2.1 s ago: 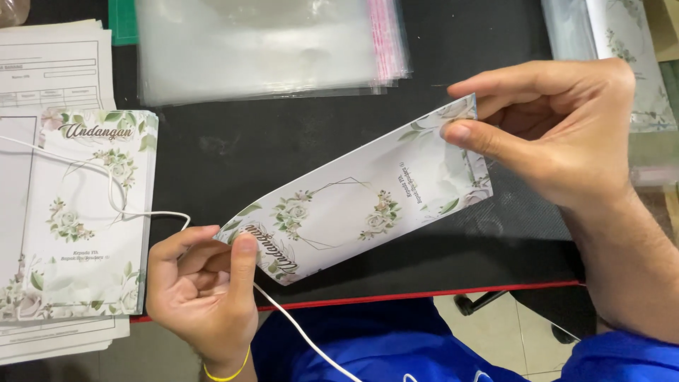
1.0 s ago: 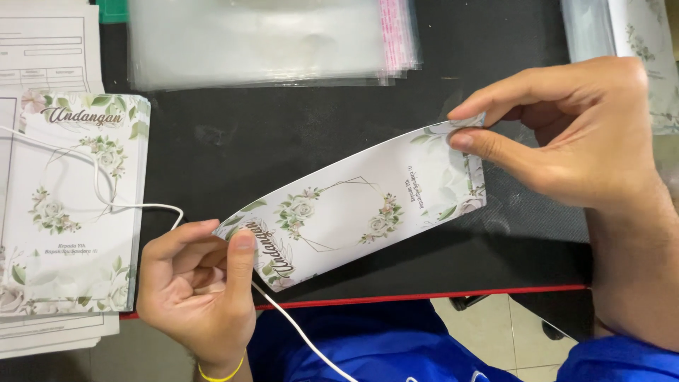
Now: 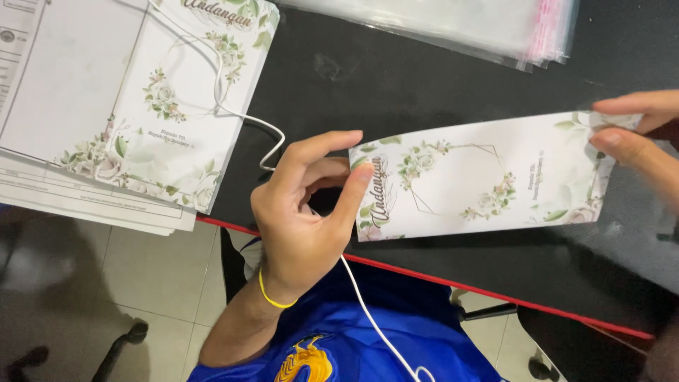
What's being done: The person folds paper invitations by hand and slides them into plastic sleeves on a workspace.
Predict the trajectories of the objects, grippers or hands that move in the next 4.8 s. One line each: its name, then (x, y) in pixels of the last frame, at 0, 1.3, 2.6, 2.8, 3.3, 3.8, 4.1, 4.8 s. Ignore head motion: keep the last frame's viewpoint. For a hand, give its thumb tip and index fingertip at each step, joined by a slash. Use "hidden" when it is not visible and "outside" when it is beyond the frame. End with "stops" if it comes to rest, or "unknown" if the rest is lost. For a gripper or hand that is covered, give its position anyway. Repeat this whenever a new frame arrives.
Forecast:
folded floral invitation card: (480, 177) (445, 167) (446, 164) (446, 164) (443, 165) (440, 161) stops
left hand: (367, 166)/(356, 143) (394, 264)/(375, 220) (366, 236)/(372, 212) (371, 227)/(375, 219) (374, 264)/(390, 167) (378, 258)/(379, 164) (379, 257)/(376, 163) (381, 246)/(372, 166)
right hand: (599, 132)/(599, 105) (512, 146)/(504, 151) (389, 258)/(381, 219) (390, 258)/(382, 222) (389, 258)/(381, 213) (393, 246)/(387, 205) stops

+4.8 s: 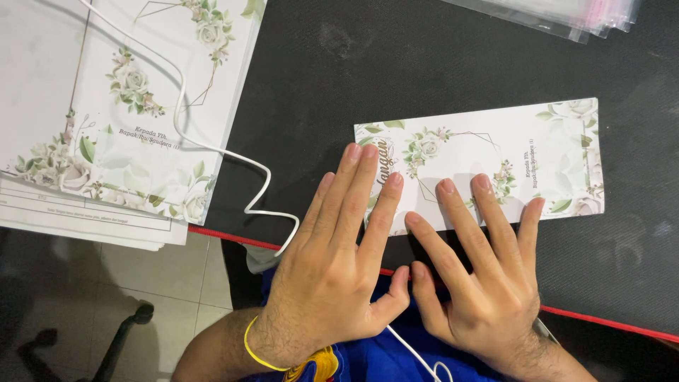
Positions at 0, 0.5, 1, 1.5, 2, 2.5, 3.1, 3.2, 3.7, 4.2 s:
left hand: (405, 265)/(399, 175) (406, 264)/(400, 179) (406, 259)/(411, 191) (422, 264)/(410, 217) (420, 261)/(406, 235) (420, 266)/(408, 232) (416, 264)/(376, 240) (415, 264)/(375, 241) (406, 266)/(372, 243) (406, 266)/(373, 240)
right hand: (420, 261)/(410, 219) (420, 263)/(410, 219) (418, 264)/(413, 217) (425, 259)/(415, 221) (506, 229)/(494, 226) (623, 214)/(601, 206) (624, 218)/(603, 205) (607, 224)/(597, 202) (429, 252)/(421, 230) (610, 218)/(583, 205)

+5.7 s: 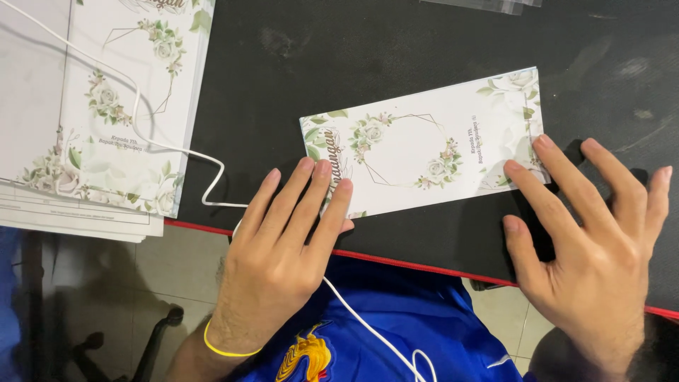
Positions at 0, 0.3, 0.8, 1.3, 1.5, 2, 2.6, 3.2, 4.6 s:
folded floral invitation card: (426, 145) (427, 148) (535, 259) outside outside outside outside (608, 145) (603, 197)
clear plastic sleeve: hidden hidden hidden hidden outside outside (385, 84) (378, 81) (371, 83)
left hand: (354, 213)/(346, 184) (350, 217)/(350, 194) (406, 320)/(421, 286) (457, 46)/outside (447, 32)/outside (469, 13)/(446, 55) (425, 180)/(403, 188) (423, 177)/(405, 188) (425, 170)/(442, 180)
right hand: (509, 211)/(511, 169) (507, 212)/(522, 163) outside/(667, 160) outside outside outside outside (632, 204)/outside (659, 225)/(652, 198)

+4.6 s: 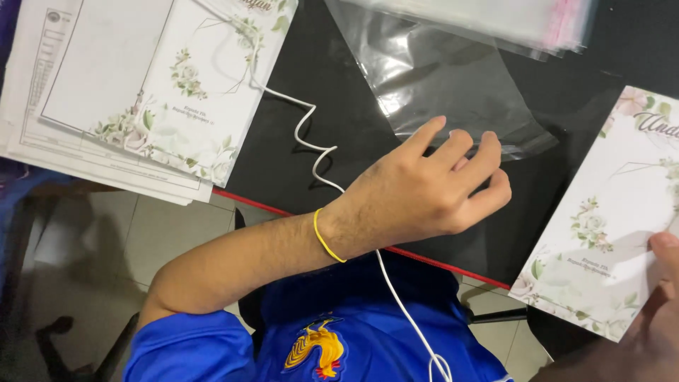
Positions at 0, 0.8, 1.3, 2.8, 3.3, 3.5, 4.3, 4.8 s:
folded floral invitation card: (610, 212) (590, 243) (557, 297) (563, 281) (584, 324) (586, 325) (542, 302) (565, 310)
clear plastic sleeve: (435, 80) (476, 61) (463, 64) (433, 82) (442, 57) (447, 53) (429, 66) (412, 80)
left hand: (470, 158)/(481, 169) (484, 130)/(493, 145) (475, 132)/(488, 148) (462, 199)/(475, 191) (411, 145)/(448, 150) (415, 144)/(454, 141) (444, 167)/(456, 168) (440, 171)/(452, 174)
right hand: (659, 235)/(651, 218) (646, 234)/outside (589, 256)/(575, 209) (568, 227)/(562, 220) (621, 294)/(626, 298) (624, 297)/(630, 300) (551, 250)/(547, 229) (577, 248)/(570, 229)

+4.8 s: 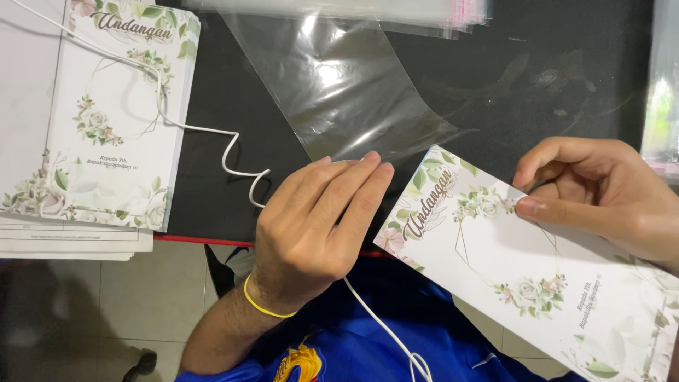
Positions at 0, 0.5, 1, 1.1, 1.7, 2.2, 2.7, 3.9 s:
folded floral invitation card: (527, 271) (521, 248) (505, 224) (504, 226) (460, 204) (444, 180) (413, 145) (382, 143)
clear plastic sleeve: (324, 85) (323, 87) (342, 96) (338, 95) (342, 119) (347, 124) (357, 125) (371, 146)
left hand: (373, 169)/(386, 169) (395, 181)/(400, 180) (422, 211)/(432, 206) (417, 203)/(429, 201) (435, 240)/(442, 223) (441, 245)/(448, 228) (454, 244)/(461, 227) (499, 298)/(507, 275)
right hand: (526, 209)/(516, 193) (508, 184)/(521, 186) (528, 170)/(524, 156) (577, 181)/(534, 143) (536, 237)/(542, 200) (529, 259)/(535, 201) (502, 218)/(517, 155) (495, 174)/(507, 179)

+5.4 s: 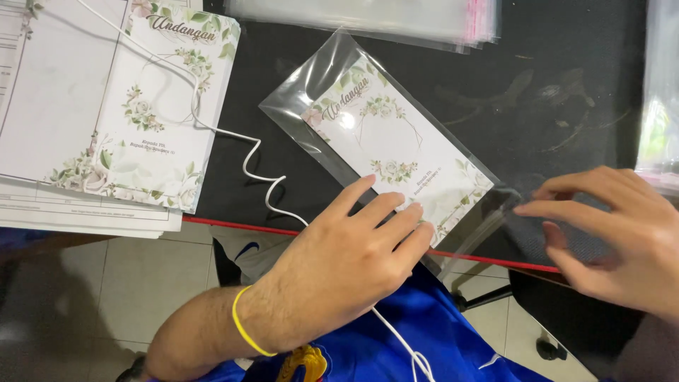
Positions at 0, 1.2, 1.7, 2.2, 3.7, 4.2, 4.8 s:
folded floral invitation card: (398, 149) outside hidden outside hidden outside outside
clear plastic sleeve: (387, 149) outside hidden outside hidden outside outside
right hand: (548, 222)/(519, 208) outside/(600, 157) outside/(656, 153) outside outside outside outside

